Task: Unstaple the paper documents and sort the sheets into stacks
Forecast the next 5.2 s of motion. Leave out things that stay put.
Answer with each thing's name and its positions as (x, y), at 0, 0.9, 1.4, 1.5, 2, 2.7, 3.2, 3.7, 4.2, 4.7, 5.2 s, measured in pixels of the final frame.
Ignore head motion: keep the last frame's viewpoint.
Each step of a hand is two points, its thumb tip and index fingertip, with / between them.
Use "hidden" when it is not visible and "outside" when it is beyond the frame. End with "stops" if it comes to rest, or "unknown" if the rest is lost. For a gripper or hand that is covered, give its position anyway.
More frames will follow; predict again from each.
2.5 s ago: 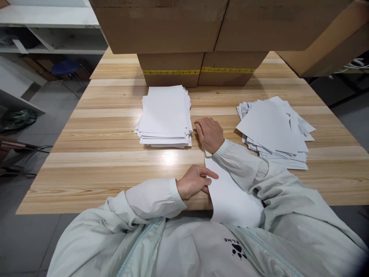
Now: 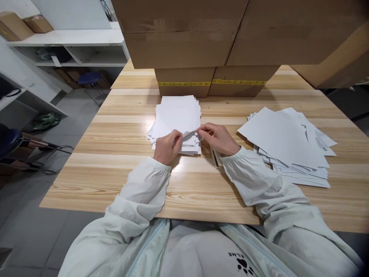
left hand: (181, 137)/(181, 138) (183, 142)/(184, 134) (183, 141)/(183, 130) (183, 141)/(183, 131) (185, 141)/(182, 135) (184, 142)/(183, 137) (182, 137)/(182, 136) (174, 136)/(180, 134) (184, 139)/(183, 132) (172, 129)/(171, 135) (189, 139)/(186, 139)
right hand: (199, 132)/(197, 135) (198, 138)/(195, 141) (198, 139)/(189, 138) (201, 138)/(193, 141) (201, 143)/(193, 145) (204, 147)/(196, 147) (202, 147)/(189, 141) (206, 144)/(197, 145) (203, 143)/(191, 139) (200, 127)/(198, 136) (194, 129)/(190, 133)

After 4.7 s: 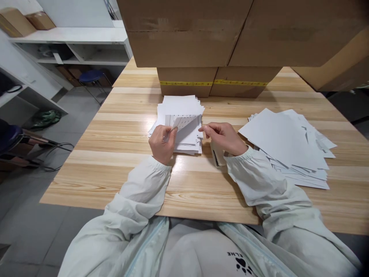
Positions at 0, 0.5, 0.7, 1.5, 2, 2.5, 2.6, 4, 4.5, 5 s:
set of white paper sheets: (180, 117) (179, 117) (179, 117) (187, 117) (208, 133) (204, 157) (204, 157) (213, 160) (208, 149) (210, 153)
left hand: (174, 127)/(172, 134) (190, 138)/(187, 138) (190, 139)/(188, 137) (190, 146)/(196, 145) (190, 150)/(191, 141) (188, 145)/(184, 128) (188, 146)/(179, 126) (201, 160)/(200, 156) (193, 151)/(191, 146) (195, 152)/(193, 148)
right hand: (202, 127)/(199, 135) (195, 128)/(191, 132) (195, 128)/(191, 133) (202, 121)/(203, 113) (225, 123)/(222, 122) unknown

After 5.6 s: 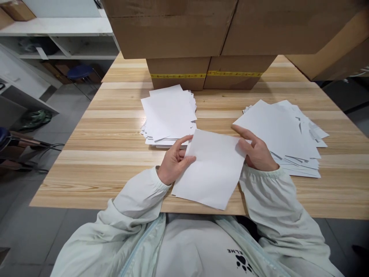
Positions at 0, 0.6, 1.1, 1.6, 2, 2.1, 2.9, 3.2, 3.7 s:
set of white paper sheets: (211, 168) (207, 181) (219, 188) (222, 182) (224, 178) (236, 178) (263, 217) (255, 209) (247, 197)
left hand: (198, 157)/(192, 138) (201, 168)/(217, 136) (193, 189)/(191, 174) (197, 179)/(192, 172) (192, 187)/(195, 176) (188, 190)/(196, 174) (235, 197)/(234, 186) (228, 193)/(231, 183) (224, 187)/(230, 178)

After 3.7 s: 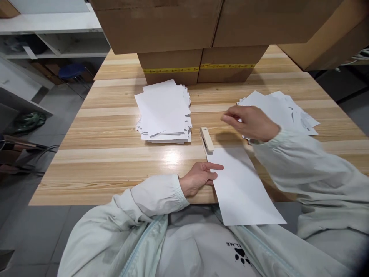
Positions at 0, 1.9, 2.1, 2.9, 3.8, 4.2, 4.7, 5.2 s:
set of white paper sheets: (240, 185) hidden hidden (274, 112) (273, 120) stops
left hand: (219, 178)/(225, 169) (203, 138)/(211, 132) (193, 133)/(199, 129) (182, 131)/(187, 127) (172, 128)/(167, 118) (176, 128)/(170, 117) (165, 121)/(163, 113) (155, 123)/(162, 114)

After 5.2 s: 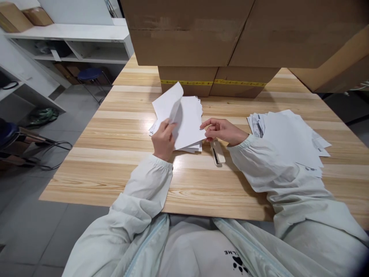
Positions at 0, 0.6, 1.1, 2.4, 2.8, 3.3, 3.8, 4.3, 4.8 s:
set of white paper sheets: (176, 117) (180, 117) (180, 118) (179, 118) (180, 117) (181, 104) (226, 126) (215, 153) (214, 148)
left hand: (169, 130)/(177, 122) (188, 137)/(187, 132) (184, 134)/(184, 137) (188, 139)/(186, 134) (185, 140)/(188, 138) (178, 134)/(182, 130) (201, 156)/(201, 145) (187, 133)/(198, 136) (197, 145)/(181, 123)
right hand: (202, 136)/(202, 129) (201, 122)/(197, 120) (199, 124)/(198, 126) (193, 135)/(198, 137) (200, 126)/(201, 136) (202, 117)/(207, 124) (235, 129)/(230, 126) (225, 148)/(225, 133) (225, 152)/(235, 131)

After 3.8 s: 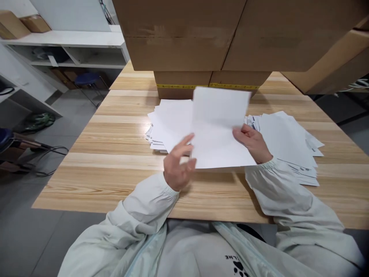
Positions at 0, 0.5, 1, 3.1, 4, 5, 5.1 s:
set of white paper sheets: (220, 129) (209, 157) (207, 152) (207, 148) (222, 170) (216, 168) (215, 168)
left hand: (197, 159)/(196, 147) (182, 136)/(194, 139) (193, 148)/(177, 126) (191, 146)/(200, 145) (204, 169)/(204, 158) (206, 169)/(200, 167) (206, 170)/(200, 167)
right hand: (230, 131)/(226, 129) (221, 151)/(221, 135) (221, 155)/(231, 133) unknown

